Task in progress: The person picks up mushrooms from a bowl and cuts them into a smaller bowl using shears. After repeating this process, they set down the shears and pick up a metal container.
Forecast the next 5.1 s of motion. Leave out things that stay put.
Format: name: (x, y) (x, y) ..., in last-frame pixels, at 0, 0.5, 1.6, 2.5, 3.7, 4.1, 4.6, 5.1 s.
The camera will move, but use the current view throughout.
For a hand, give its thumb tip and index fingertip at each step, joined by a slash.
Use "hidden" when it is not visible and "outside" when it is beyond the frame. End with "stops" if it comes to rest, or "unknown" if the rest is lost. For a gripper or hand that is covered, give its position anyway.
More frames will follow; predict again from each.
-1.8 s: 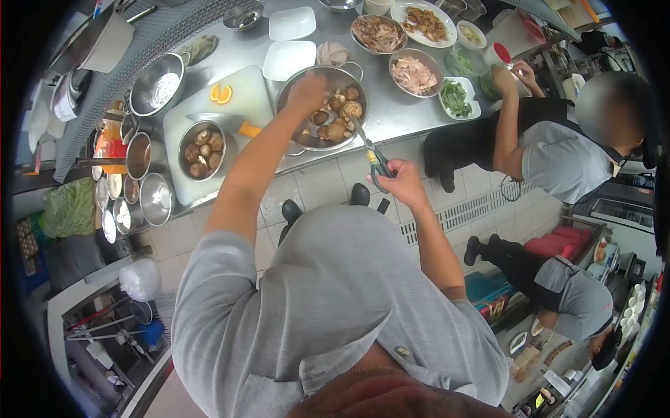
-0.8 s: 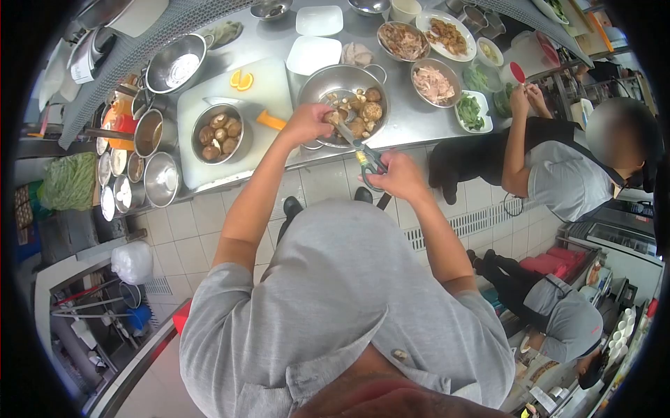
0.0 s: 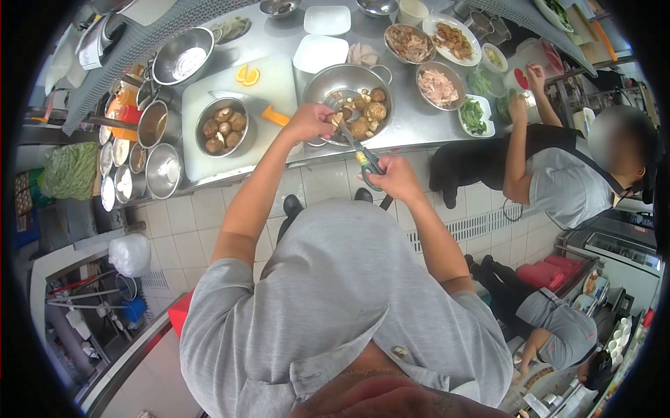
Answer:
green-handled kitchen shears: (360, 153) (369, 148) (251, 155) (388, 145) (367, 151) (364, 153) (372, 150) (367, 157)
brown mushroom: (335, 119) (336, 111) (220, 133) hidden hidden hidden hidden hidden
left hand: (333, 129)/(335, 118) (331, 118)/(333, 104) (217, 137)/(214, 137) (348, 119)/(348, 105) (335, 123)/(344, 105) (333, 128)/(339, 112) (332, 128)/(333, 108) (332, 127)/(332, 107)
right hand: (361, 178)/(379, 180) (365, 170)/(379, 174) (252, 170)/(273, 170) (383, 161)/(390, 172) (367, 179)/(390, 176) (363, 173)/(380, 177) (369, 179)/(389, 181) (374, 182)/(392, 178)

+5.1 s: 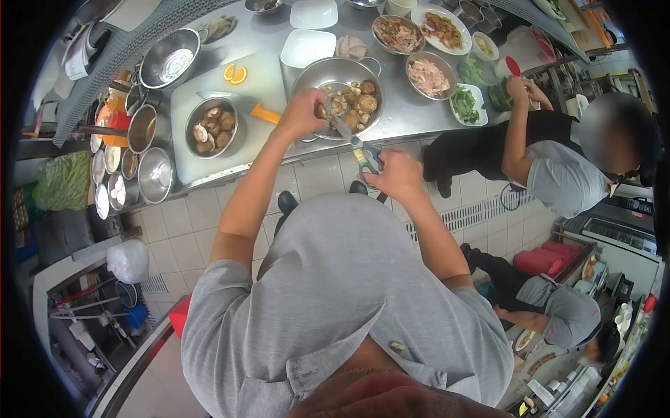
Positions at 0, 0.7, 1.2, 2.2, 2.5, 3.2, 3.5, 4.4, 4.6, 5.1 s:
green-handled kitchen shears: (359, 149) (365, 134) (357, 96) (333, 97) (325, 100) (381, 100) (382, 104) (367, 148) (364, 147) (352, 149)
brown mushroom: (320, 109) (319, 108) (325, 113) (285, 118) (202, 132) hidden hidden hidden hidden hidden
brown mushroom: hidden hidden hidden hidden hidden hidden (354, 120) (329, 101) (333, 107) (327, 116)
left hand: (323, 121)/(321, 101) (323, 119)/(320, 101) (328, 127)/(328, 106) (292, 128)/(287, 109) (206, 137)/(199, 122) (338, 117)/(332, 112) (350, 124)/(345, 108) (318, 94)/(331, 92) (325, 99)/(335, 97) (323, 105)/(330, 108)
right hand: (367, 175)/(385, 170) (365, 164)/(377, 164) (342, 114)/(343, 118) (322, 121)/(326, 123) (328, 113)/(335, 114) (372, 119)/(375, 122) (371, 118)/(373, 120) (362, 178)/(386, 171) (358, 178)/(385, 173) (350, 172)/(369, 175)

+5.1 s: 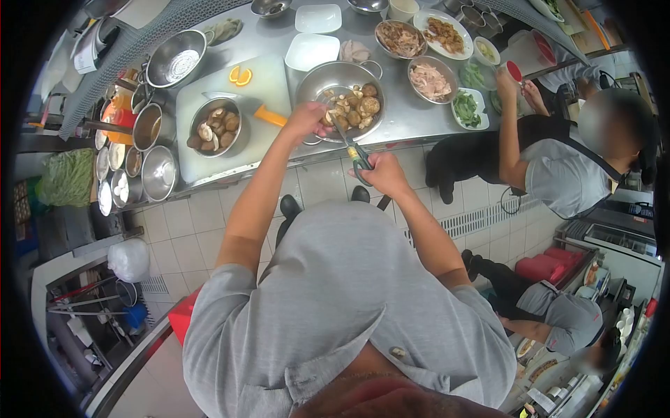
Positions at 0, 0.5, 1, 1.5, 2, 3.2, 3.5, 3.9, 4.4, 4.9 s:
green-handled kitchen shears: (354, 150) (354, 153) (366, 151) (378, 138) (370, 150) (381, 150) (389, 145) (382, 151) (368, 147) (359, 147)
left hand: (326, 107)/(333, 110) (327, 109)/(334, 110) (253, 106)/(250, 96) (342, 125)/(346, 122) (330, 92)/(332, 96) (234, 113)/(228, 97) (355, 121)/(346, 105) (340, 112)/(346, 98) (332, 113)/(336, 100) (333, 119)/(333, 109)
right hand: (352, 173)/(370, 177) (350, 169)/(365, 180) (359, 162)/(371, 174) (371, 148)/(381, 162) (368, 177)/(391, 175) (376, 170)/(391, 176) (384, 164)/(397, 172) (378, 175)/(399, 178) (365, 173)/(392, 172) (356, 167)/(377, 175)

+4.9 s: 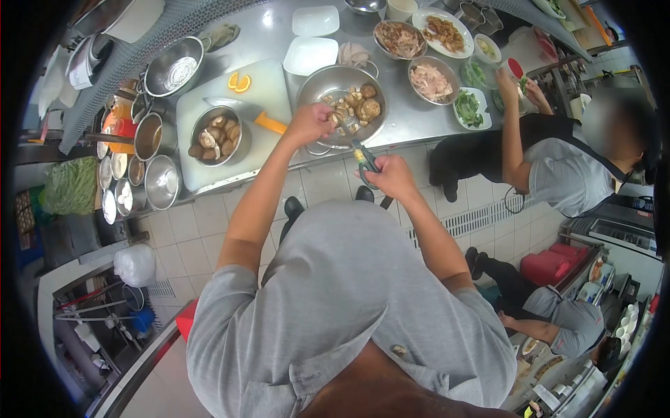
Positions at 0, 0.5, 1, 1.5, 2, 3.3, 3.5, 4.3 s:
green-handled kitchen shears: (360, 153) (373, 152) (397, 150) (366, 152) (362, 150) (365, 156) (366, 151) (398, 146)
brown mushroom: hidden hidden hidden (334, 108) (334, 114) (329, 123) (314, 118) hidden
left hand: (333, 124)/(333, 114) (241, 123)/(238, 103) (373, 112)/(371, 94) (327, 103)/(335, 102) (334, 108)/(338, 112) (327, 112)/(328, 124) (312, 109)/(310, 115) (361, 116)/(367, 104)
right hand: (358, 173)/(379, 180) (369, 173)/(387, 179) (388, 170)/(402, 180) (365, 179)/(390, 175) (361, 174)/(385, 173) (359, 171)/(378, 181) (359, 168)/(375, 177) (389, 162)/(403, 175)

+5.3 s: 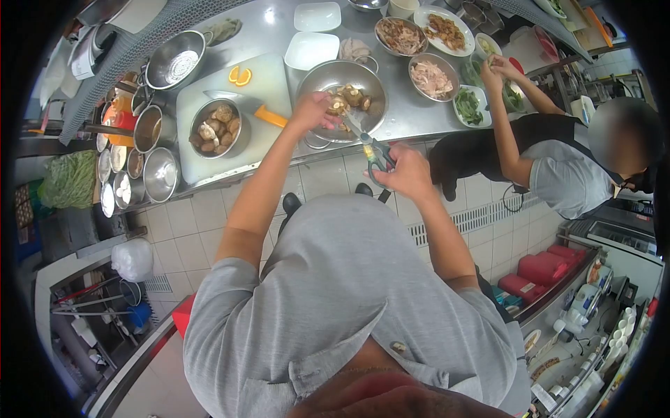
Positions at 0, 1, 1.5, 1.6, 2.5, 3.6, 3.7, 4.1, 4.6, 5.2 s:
green-handled kitchen shears: (370, 147) (365, 145) (364, 142) (370, 143) (254, 146) (393, 143) (391, 145) (362, 141) (365, 143) (369, 148)
brown mushroom: (336, 107) (334, 107) (338, 111) (333, 111) (223, 127) hidden hidden hidden hidden hidden
left hand: (332, 98)/(335, 98) (326, 104)/(328, 101) (335, 109)/(333, 105) (330, 110)/(329, 104) (219, 130)/(215, 128) (358, 99)/(358, 90) (352, 92)/(354, 86) (315, 92)/(327, 90) (336, 90)/(337, 105) (327, 103)/(331, 96)
right hand: (370, 174)/(395, 171) (356, 165)/(375, 174) (359, 163)/(379, 171) (362, 159)/(376, 169) (254, 162)/(275, 164) (388, 159)/(395, 170) (385, 162)/(395, 171) (361, 170)/(387, 166) (368, 171)/(393, 164) (363, 169)/(375, 171)

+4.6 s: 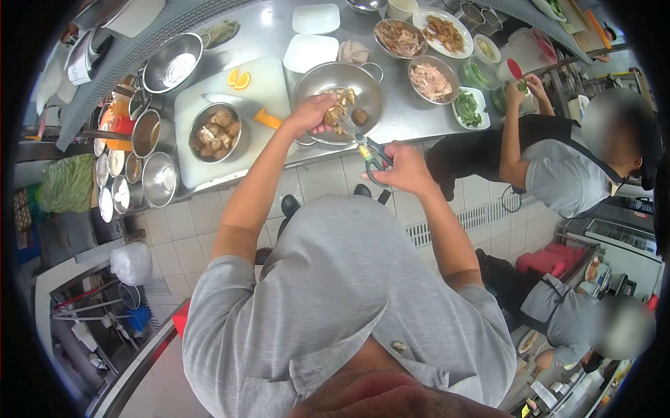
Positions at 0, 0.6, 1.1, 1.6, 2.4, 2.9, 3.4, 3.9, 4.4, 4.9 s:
green-handled kitchen shears: (365, 147) (369, 152) (297, 151) (244, 155) (367, 144) (390, 158) (362, 155) (367, 151) (309, 147) (327, 149)
brown mushroom: (333, 115) (328, 108) (255, 117) (215, 135) hidden hidden hidden hidden hidden hidden
brown mushroom: (359, 117) (359, 117) (359, 117) (359, 117) (359, 117) (344, 116) (331, 122) (305, 108) hidden hidden
left hand: (336, 94)/(336, 109) (327, 107)/(331, 100) (249, 121)/(241, 118) (209, 141)/(208, 138) (328, 116)/(327, 97) (349, 102)/(356, 102) (327, 112)/(337, 112) (311, 116)/(309, 104) (189, 159)/(185, 165) (193, 141)/(197, 146)
right hand: (369, 175)/(393, 168) (364, 173)/(375, 175) (298, 170)/(310, 169) (249, 168)/(266, 170) (368, 158)/(371, 168) (383, 180)/(398, 184) (363, 184)/(388, 181) (363, 174)/(381, 179) (317, 163)/(331, 168) (333, 166)/(344, 171)

